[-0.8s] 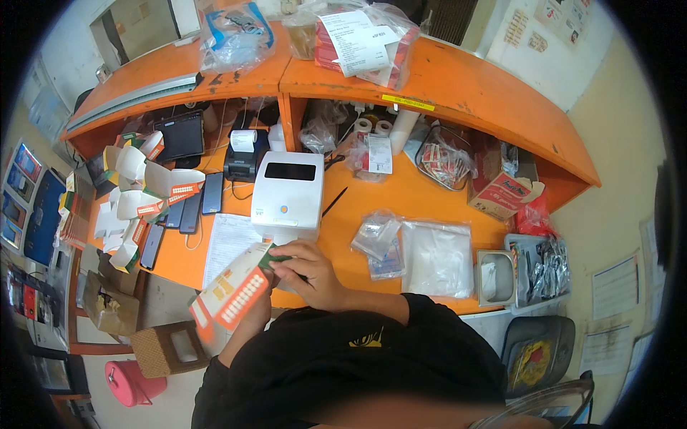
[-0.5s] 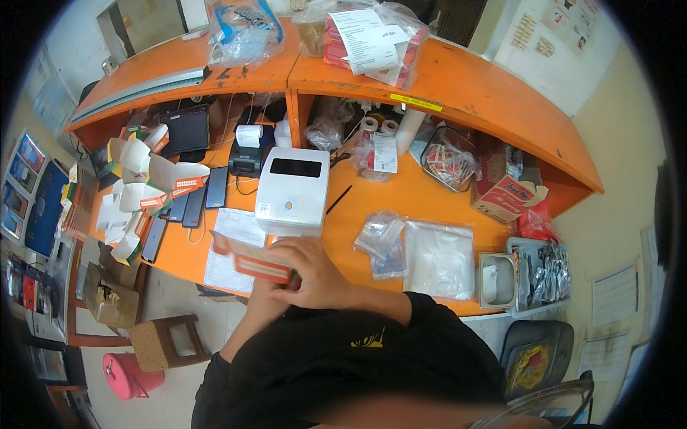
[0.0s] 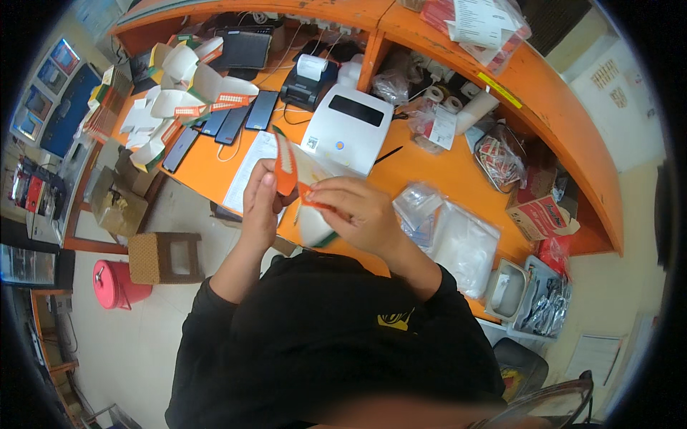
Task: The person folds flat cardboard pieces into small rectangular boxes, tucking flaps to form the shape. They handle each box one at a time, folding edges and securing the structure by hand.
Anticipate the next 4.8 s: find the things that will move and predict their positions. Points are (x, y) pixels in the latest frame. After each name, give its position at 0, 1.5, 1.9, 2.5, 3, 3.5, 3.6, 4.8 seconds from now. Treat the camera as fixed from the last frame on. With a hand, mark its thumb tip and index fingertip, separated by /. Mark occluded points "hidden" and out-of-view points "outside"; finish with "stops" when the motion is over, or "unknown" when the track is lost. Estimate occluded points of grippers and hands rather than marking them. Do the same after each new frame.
orange, green and white cardboard box: (306, 184) (243, 164) (252, 175) (239, 174) (233, 179) (239, 185) (238, 188) (285, 177)
left hand: (263, 174)/(285, 166) (221, 178)/(222, 162) (191, 144)/(186, 133) (192, 165)/(190, 161) (181, 168)/(181, 163) (181, 173)/(181, 167) (181, 172)/(181, 161) (144, 228)/(175, 153)
right hand: (324, 207)/(317, 196) (225, 165)/(230, 150) (245, 134)/(251, 125) (208, 154)/(212, 152) (196, 166)/(194, 164) (197, 167)/(200, 164) (192, 170)/(196, 165) (326, 151)/(316, 117)

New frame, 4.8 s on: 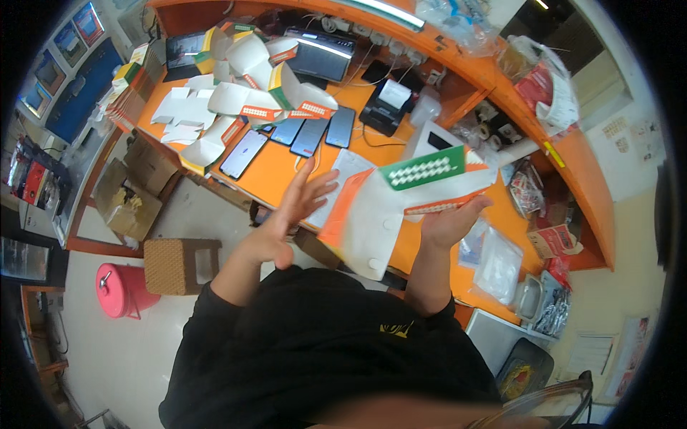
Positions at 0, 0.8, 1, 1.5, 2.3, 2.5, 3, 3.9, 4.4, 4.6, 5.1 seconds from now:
orange, green and white cardboard box: (392, 204) (245, 111) (260, 41) (271, 43) stops
yellow, orange and white folded cardboard box: (211, 145) (211, 145) (211, 145) (211, 145) (211, 145) (211, 145) (211, 145) (211, 145) (181, 143) (183, 103) (251, 21)
printed cardboard box blank: hidden hidden hidden hidden (160, 100) (160, 102) (181, 74) (131, 89) (124, 105) (117, 111) (183, 113)
flat white cardboard blank: (185, 108) (185, 108) (185, 108) (185, 108) (191, 91) (192, 93) (198, 94) (196, 107) (180, 106) stops
left hand: (303, 263)/(319, 172) (205, 140)/(205, 112) (186, 134)/(186, 114) (192, 132)/(197, 129) (172, 98)/(168, 100) (170, 99)/(165, 102) (172, 93)/(168, 99) (143, 103)/(141, 106) (134, 115)/(129, 113) (128, 119)/(126, 117) (171, 144)/(168, 142)
right hand: (483, 202)/(460, 167) (245, 83)/(238, 70) (251, 40)/(243, 28) (228, 102)/(225, 88) (227, 118)/(225, 105) (224, 120)/(222, 106) (215, 124)/(213, 111) (186, 132)/(189, 120) (167, 162)/(170, 155) (169, 110)/(171, 102) (186, 68)/(198, 75)

